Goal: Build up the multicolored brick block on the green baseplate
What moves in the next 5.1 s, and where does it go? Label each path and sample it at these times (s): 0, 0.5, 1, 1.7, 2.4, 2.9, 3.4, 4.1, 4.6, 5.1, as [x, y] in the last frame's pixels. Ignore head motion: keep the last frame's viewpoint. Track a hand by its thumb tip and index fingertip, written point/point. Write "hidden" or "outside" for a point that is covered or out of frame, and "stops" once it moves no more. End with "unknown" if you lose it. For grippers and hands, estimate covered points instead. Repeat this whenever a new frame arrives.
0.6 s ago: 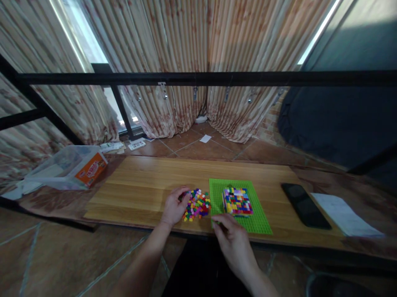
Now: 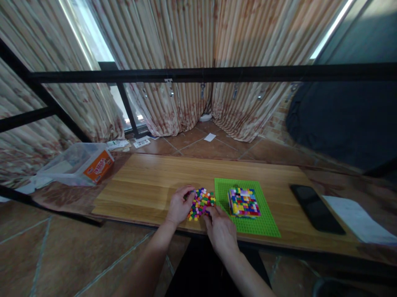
small purple toy brick: hidden [210, 211] [207, 205] [210, 208] [240, 192] [235, 191] [236, 189] hidden hidden hidden
right hand: [207, 216]/[204, 211] [215, 213]/[207, 208] [211, 206]/[204, 203] [213, 210]/[209, 210] [243, 194]/[238, 192] [237, 191]/[234, 191] [238, 191]/[237, 188] [228, 203]/[223, 200] [197, 222]/[195, 214] [204, 216]/[198, 214]

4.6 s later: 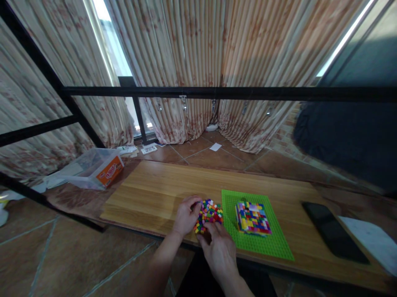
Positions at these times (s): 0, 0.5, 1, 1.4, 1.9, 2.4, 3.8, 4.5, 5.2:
small red toy brick: hidden [206, 224] [253, 215] [250, 205] [246, 206] [247, 202] hidden hidden hidden
small dark toy brick: hidden hidden hidden hidden hidden hidden hidden [216, 222] [256, 208]
right hand: [204, 235]/[202, 226] [212, 229]/[206, 226] [255, 221]/[251, 217] [254, 209]/[248, 207] [251, 208]/[243, 204] [251, 206]/[245, 202] [234, 229]/[227, 226] [220, 224]/[214, 222] [259, 212]/[253, 209]

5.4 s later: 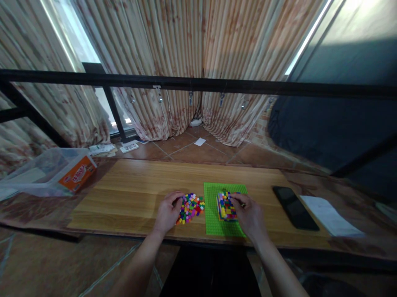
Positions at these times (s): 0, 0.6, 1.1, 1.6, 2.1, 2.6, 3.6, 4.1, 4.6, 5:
magenta toy brick: hidden hidden hidden hidden hidden [193, 213] [188, 206] [188, 207] [225, 208] [235, 197]
left hand: [182, 200]/[186, 196] [182, 199]/[186, 196] [182, 200]/[186, 196] [182, 200]/[186, 197] [182, 200]/[186, 197] [182, 200]/[186, 197] [187, 204]/[189, 208] [183, 202]/[186, 208] stops
right hand: [233, 198]/[228, 197] [230, 197]/[226, 196] [235, 202]/[227, 197] [234, 205]/[225, 198] [219, 217]/[212, 211] [195, 217]/[193, 210] [188, 210]/[184, 205] [186, 206]/[185, 206] [225, 211]/[223, 207] [238, 200]/[237, 197]

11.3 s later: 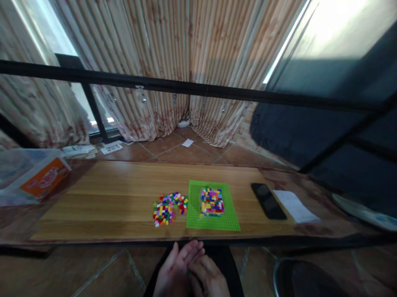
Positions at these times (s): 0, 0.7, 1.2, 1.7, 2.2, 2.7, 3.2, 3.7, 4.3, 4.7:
left hand: [181, 243]/[200, 242] [191, 261]/[203, 264] [197, 266]/[208, 269] [204, 270]/[209, 271] [203, 275]/[208, 275] [158, 238]/[159, 227] [162, 226]/[166, 212] [168, 227]/[174, 213] [168, 230]/[174, 216] [170, 229]/[174, 219]
right hand: [196, 276]/[189, 272] [228, 195]/[225, 196] [223, 194]/[223, 194] [221, 193]/[222, 188] [228, 192]/[227, 188] [182, 230]/[176, 221] [176, 225]/[171, 215] [180, 223]/[170, 217] [181, 227]/[174, 217] [181, 225]/[175, 218]

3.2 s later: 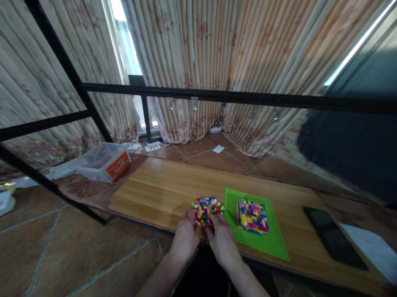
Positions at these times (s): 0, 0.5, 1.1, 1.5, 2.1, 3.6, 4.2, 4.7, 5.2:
left hand: [197, 226]/[200, 212] [202, 228]/[208, 215] [202, 231]/[208, 219] [204, 230]/[208, 222] [204, 230]/[210, 224] stops
right hand: [211, 228]/[205, 217] [215, 227]/[204, 218] [215, 231]/[208, 219] [215, 230]/[209, 221] [216, 231]/[209, 223] stops

